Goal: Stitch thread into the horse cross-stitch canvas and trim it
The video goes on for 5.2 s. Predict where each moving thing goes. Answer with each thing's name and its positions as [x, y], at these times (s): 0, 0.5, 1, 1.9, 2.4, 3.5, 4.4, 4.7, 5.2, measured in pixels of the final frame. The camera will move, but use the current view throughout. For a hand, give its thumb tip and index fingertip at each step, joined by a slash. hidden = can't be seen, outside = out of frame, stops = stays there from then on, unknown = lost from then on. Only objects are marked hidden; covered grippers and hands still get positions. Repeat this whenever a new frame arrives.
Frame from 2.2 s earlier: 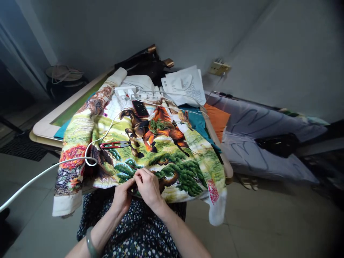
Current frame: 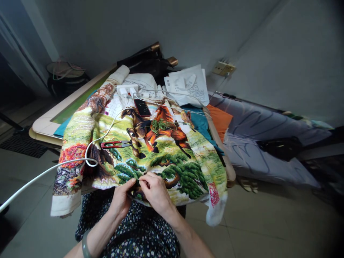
needle with green thread: [139, 180] [136, 186] [136, 185] [137, 178] [129, 202] [147, 174] [139, 180] [136, 185] [137, 185]
right hand: [142, 180]/[137, 183] [138, 184]/[135, 188] [139, 184]/[135, 188] [139, 177]/[139, 169] [129, 195]/[130, 201] [146, 170]/[147, 177] [140, 181]/[137, 186] [138, 183]/[137, 187] [138, 184]/[136, 186]

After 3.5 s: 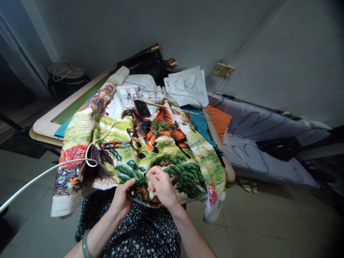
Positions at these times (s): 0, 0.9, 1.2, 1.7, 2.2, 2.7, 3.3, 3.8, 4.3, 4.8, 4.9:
needle with green thread: [147, 174] [139, 180] [136, 186] [137, 185] [137, 185] [136, 185] [136, 184] [143, 175] [137, 176] [172, 156] [159, 165]
right hand: [146, 171]/[147, 178] [140, 182]/[137, 186] [138, 184]/[137, 187] [138, 184]/[136, 186] [138, 184]/[136, 186] [139, 184]/[136, 187] [139, 182]/[136, 187] [147, 173]/[144, 171] [139, 176]/[135, 180] [172, 153]/[169, 159] [161, 163]/[159, 168]

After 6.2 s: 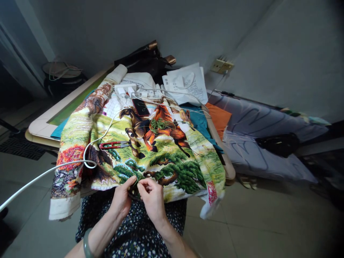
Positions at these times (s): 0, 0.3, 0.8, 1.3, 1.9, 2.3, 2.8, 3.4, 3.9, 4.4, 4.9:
needle with green thread: [137, 184] [136, 185] [136, 184] [136, 183] [137, 183] [136, 182] [136, 179] [167, 158] [142, 180] [138, 183] [136, 184]
right hand: [139, 183]/[137, 187] [138, 185]/[135, 187] [140, 183]/[136, 187] [141, 183]/[136, 187] [141, 183]/[136, 187] [141, 181]/[136, 186] [141, 178]/[138, 174] [170, 155]/[170, 162] [143, 178]/[142, 183] [140, 183]/[136, 187] [137, 183]/[136, 187]

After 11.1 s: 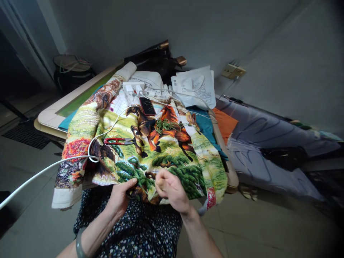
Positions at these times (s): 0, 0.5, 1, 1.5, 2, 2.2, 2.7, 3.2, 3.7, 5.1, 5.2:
needle with green thread: [157, 178] [141, 178] [140, 178] [139, 174] [140, 175] [140, 175] [131, 189] [127, 202] [142, 178] stops
left hand: [138, 178]/[136, 176] [139, 178]/[137, 177] [139, 178]/[137, 176] [140, 178]/[136, 167] [140, 177]/[136, 167] [140, 177]/[136, 168] [137, 178]/[134, 182] [137, 177]/[134, 182] [138, 176]/[138, 177] stops
right hand: [158, 180]/[158, 186] [145, 179]/[137, 180] [145, 179]/[140, 181] [143, 169]/[139, 175] [140, 172]/[140, 176] [140, 174]/[140, 177] [130, 199]/[132, 202] [127, 198]/[129, 201] [144, 179]/[140, 181] stops

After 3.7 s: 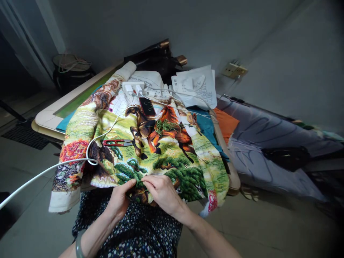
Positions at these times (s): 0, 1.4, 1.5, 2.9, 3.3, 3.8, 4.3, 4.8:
needle with green thread: [141, 181] [140, 180] [140, 180] [115, 217] [140, 179] stops
right hand: [144, 181]/[139, 184] [143, 179]/[138, 182] [143, 179]/[138, 182] [101, 237]/[104, 239] [142, 182]/[137, 184] [144, 181]/[136, 182] [143, 182]/[139, 186] [143, 183]/[139, 185]

